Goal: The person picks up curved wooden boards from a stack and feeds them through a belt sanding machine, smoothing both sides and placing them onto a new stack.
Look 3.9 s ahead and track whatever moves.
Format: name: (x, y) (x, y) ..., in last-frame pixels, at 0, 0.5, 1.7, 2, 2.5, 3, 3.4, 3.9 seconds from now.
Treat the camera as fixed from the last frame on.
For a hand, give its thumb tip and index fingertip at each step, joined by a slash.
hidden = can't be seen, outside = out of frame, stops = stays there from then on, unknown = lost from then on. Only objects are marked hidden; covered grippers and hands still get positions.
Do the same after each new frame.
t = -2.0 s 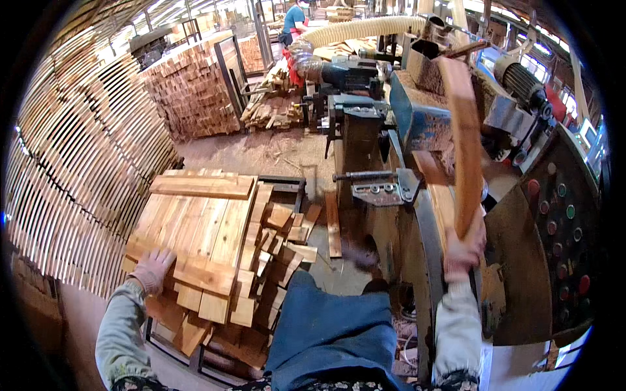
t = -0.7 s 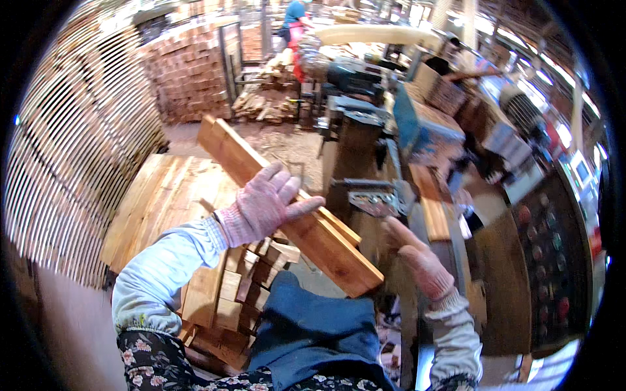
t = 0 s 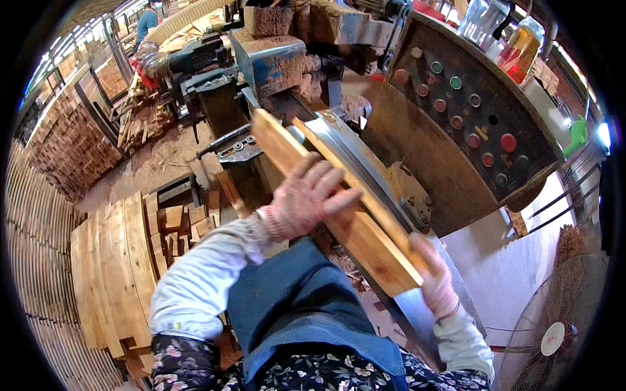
wooden board: (337, 207) (231, 222) (339, 155) (312, 128) (283, 104) hidden hidden hidden
wooden board: (364, 195) (325, 140) hidden hidden hidden hidden hidden hidden
wooden board: (140, 254) (140, 254) (144, 252) (163, 224) (332, 199) (319, 125) (265, 119) hidden
wooden board: (82, 283) (82, 283) (82, 283) (82, 283) (82, 283) (73, 275) (87, 281) (214, 173)
left hand: (328, 203)/(355, 191) (219, 219)/(236, 200) (155, 261)/(139, 248) (164, 192)/(164, 189) (89, 245)/(86, 249) (69, 276)/(73, 292) (90, 268)/(91, 276) (244, 175)/(251, 177)
right hand: (405, 272)/(411, 242) (348, 195)/(345, 177) (375, 211)/(370, 196) (301, 175)/(295, 159) (393, 275)/(394, 245) (355, 157)/(354, 137) (256, 173)/(245, 152) (305, 248)/(304, 191)

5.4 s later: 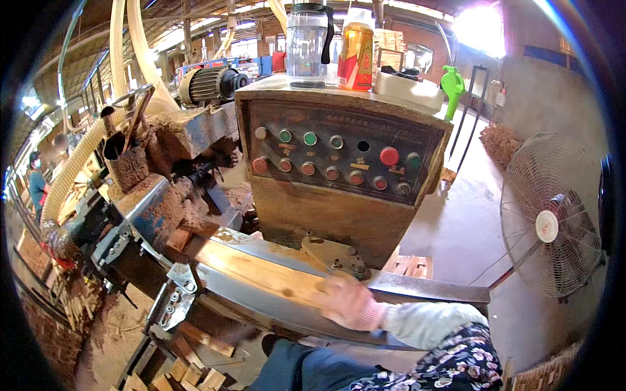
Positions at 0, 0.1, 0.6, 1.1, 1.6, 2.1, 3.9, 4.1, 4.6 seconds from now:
wooden board: (262, 274) (236, 263) (200, 265) hidden hidden hidden hidden hidden hidden
wooden board: hidden hidden (180, 359) (299, 264) (191, 240) (278, 279) hidden hidden hidden
wooden board: hidden hidden hidden (283, 299) (211, 261) (178, 250) hidden hidden hidden
wooden board: outside outside outside outside outside outside (201, 219) (310, 287) (213, 245)
left hand: outside outside (172, 362)/(175, 355) (212, 348)/(175, 336) outside unknown
right hand: (324, 315)/(314, 298) (282, 301)/(273, 288) (265, 384)/(227, 341) (376, 308)/(366, 278) (255, 281)/(245, 246) (356, 306)/(338, 294) (276, 280)/(260, 248) (360, 323)/(346, 300) (233, 261)/(223, 245)

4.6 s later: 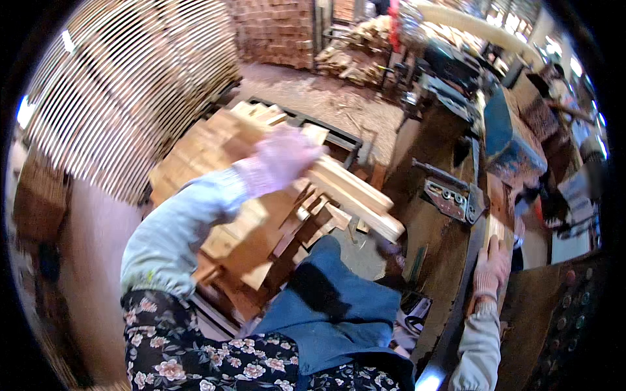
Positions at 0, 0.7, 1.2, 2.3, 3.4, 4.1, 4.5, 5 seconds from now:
wooden board: (315, 168) (474, 320) (528, 234) (489, 243) hidden hidden hidden hidden
wooden board: hidden (202, 247) (206, 230) (221, 213) (541, 237) (473, 303) (492, 219) (488, 200)
wooden board: hidden (231, 192) (231, 192) (231, 192) (230, 177) (237, 162) (291, 176) (468, 310)
left hand: (299, 166)/(315, 155) (450, 333)/(473, 327) (197, 212)/(181, 209) (204, 196)/(212, 189) (219, 173)/(216, 173) (223, 151)/(225, 153) (286, 165)/(292, 166) (386, 222)/(400, 184)
right hand: (485, 251)/(496, 237) outside/(458, 375) (478, 309)/(508, 304) (471, 291)/(481, 279) (493, 291)/(520, 287) (435, 377)/(454, 362) (472, 264)/(483, 246) outside/(456, 380)

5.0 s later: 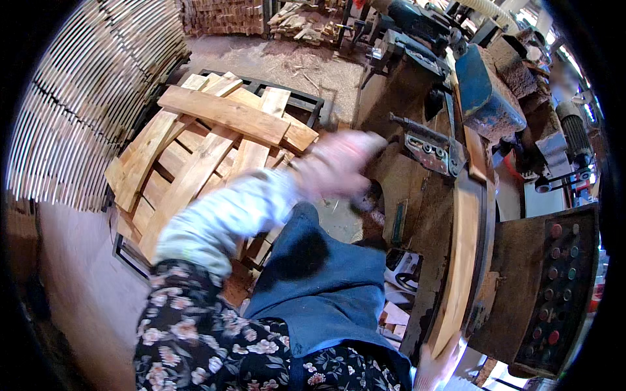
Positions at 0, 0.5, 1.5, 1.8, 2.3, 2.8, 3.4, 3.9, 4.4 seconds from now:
wooden board: (461, 264) (514, 173) (478, 201) (473, 197) hidden hidden hidden hidden hidden
wooden board: (225, 114) (243, 116) (312, 185) (440, 178) (486, 270) (490, 174) (477, 193) (479, 178) hidden
wooden board: (145, 156) (145, 156) (145, 156) (145, 156) (173, 112) (182, 125) (200, 128) (438, 182) (493, 266)
wooden board: hidden hidden (193, 109) (193, 109) (193, 109) (198, 119) (165, 125) (400, 143) (458, 254)
left hand: (369, 181)/(380, 141) (218, 132)/(228, 99) (335, 162)/(315, 137) (462, 195)/(440, 158) (173, 142)/(152, 115) (175, 160)/(157, 132) (171, 152)/(190, 140) (415, 181)/(440, 182) (247, 110)/(263, 99)
right hand: (427, 353)/(459, 334) (476, 234)/(504, 231) (471, 228)/(477, 216) (430, 290)/(445, 248) (439, 340)/(466, 333) (460, 257)/(488, 241) (466, 254)/(475, 240) (413, 282)/(448, 244) (444, 333)/(474, 324)

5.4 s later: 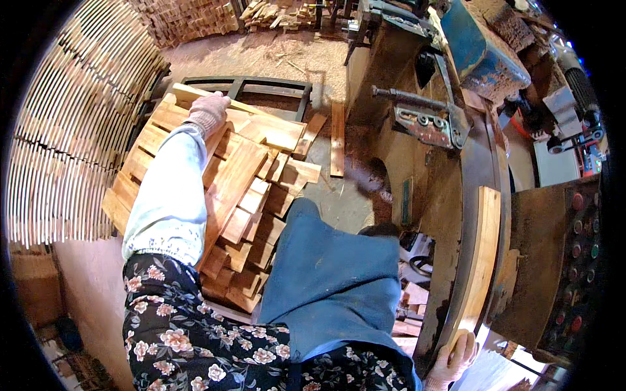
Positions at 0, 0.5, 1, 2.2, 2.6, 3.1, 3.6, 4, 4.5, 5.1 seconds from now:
wooden board: (480, 262) (483, 163) hidden hidden hidden hidden hidden hidden hidden hidden
wooden board: hidden (187, 188) (229, 202) (540, 196) (506, 206) (485, 202) (491, 193) hidden hidden hidden
wooden board: (230, 195) (230, 195) (211, 258) (488, 209) (483, 154) hidden hidden hidden hidden hidden
wooden board: (127, 234) (127, 234) (127, 234) (151, 237) (150, 240) (162, 227) (271, 192) (480, 281) (536, 123) (482, 255)
wooden board: hidden hidden (179, 187) (179, 187) (179, 187) (179, 187) (179, 187) (179, 187) (195, 185) (199, 174)
left hand: (222, 112)/(222, 106) (189, 215)/(166, 189) (233, 249)/(204, 205) (171, 239)/(144, 241) (157, 249)/(159, 244) (173, 231)/(169, 235) (341, 227)/(335, 212) (330, 181)/(315, 166) (166, 174)/(163, 178) (172, 157)/(171, 163)
right hand: (449, 349)/(464, 336) (490, 205)/(498, 191) (442, 231)/(446, 210) (490, 251)/(528, 243) (474, 263)/(507, 240) (474, 265)/(485, 246) (384, 268)/(397, 213) (446, 347)/(474, 330) (498, 194)/(525, 189) (452, 339)/(470, 325)

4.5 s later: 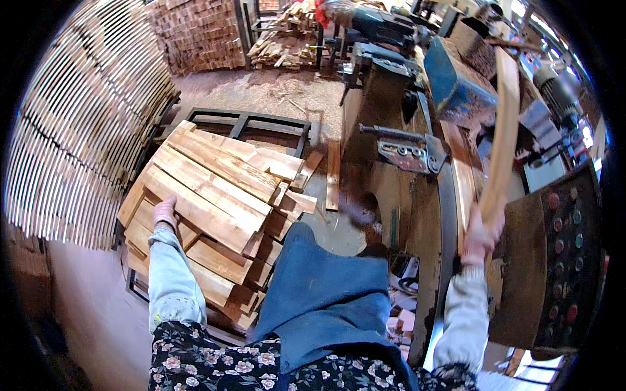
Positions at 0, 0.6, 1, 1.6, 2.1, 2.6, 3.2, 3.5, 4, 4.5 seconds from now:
wooden board: (503, 137) (462, 261) (459, 170) (451, 146) hidden hidden hidden hidden hidden hidden
wooden board: (199, 208) (202, 198) (246, 185) (470, 288) (478, 175) (481, 165) (461, 274) (462, 213) (455, 206) hidden
wooden board: (223, 164) (223, 164) (223, 164) (223, 164) (234, 171) (218, 199) (222, 212) (218, 235) (402, 184) (500, 246)
left hand: (173, 195)/(169, 198) (179, 180)/(176, 185) (217, 162)/(219, 157) (281, 174)/(297, 151) (214, 192)/(219, 158) (204, 239)/(184, 203) (222, 244)/(195, 214) (224, 229)/(205, 206) (418, 212)/(416, 188) (171, 237)/(160, 243)
right hand: (474, 207)/(500, 199) (443, 345)/(459, 330) (456, 228)/(464, 208) (441, 353)/(467, 339) (462, 252)/(495, 239) (454, 237)/(487, 225) (443, 341)/(462, 330) (462, 268)/(470, 253) (418, 302)/(443, 251) (454, 328)/(488, 311)

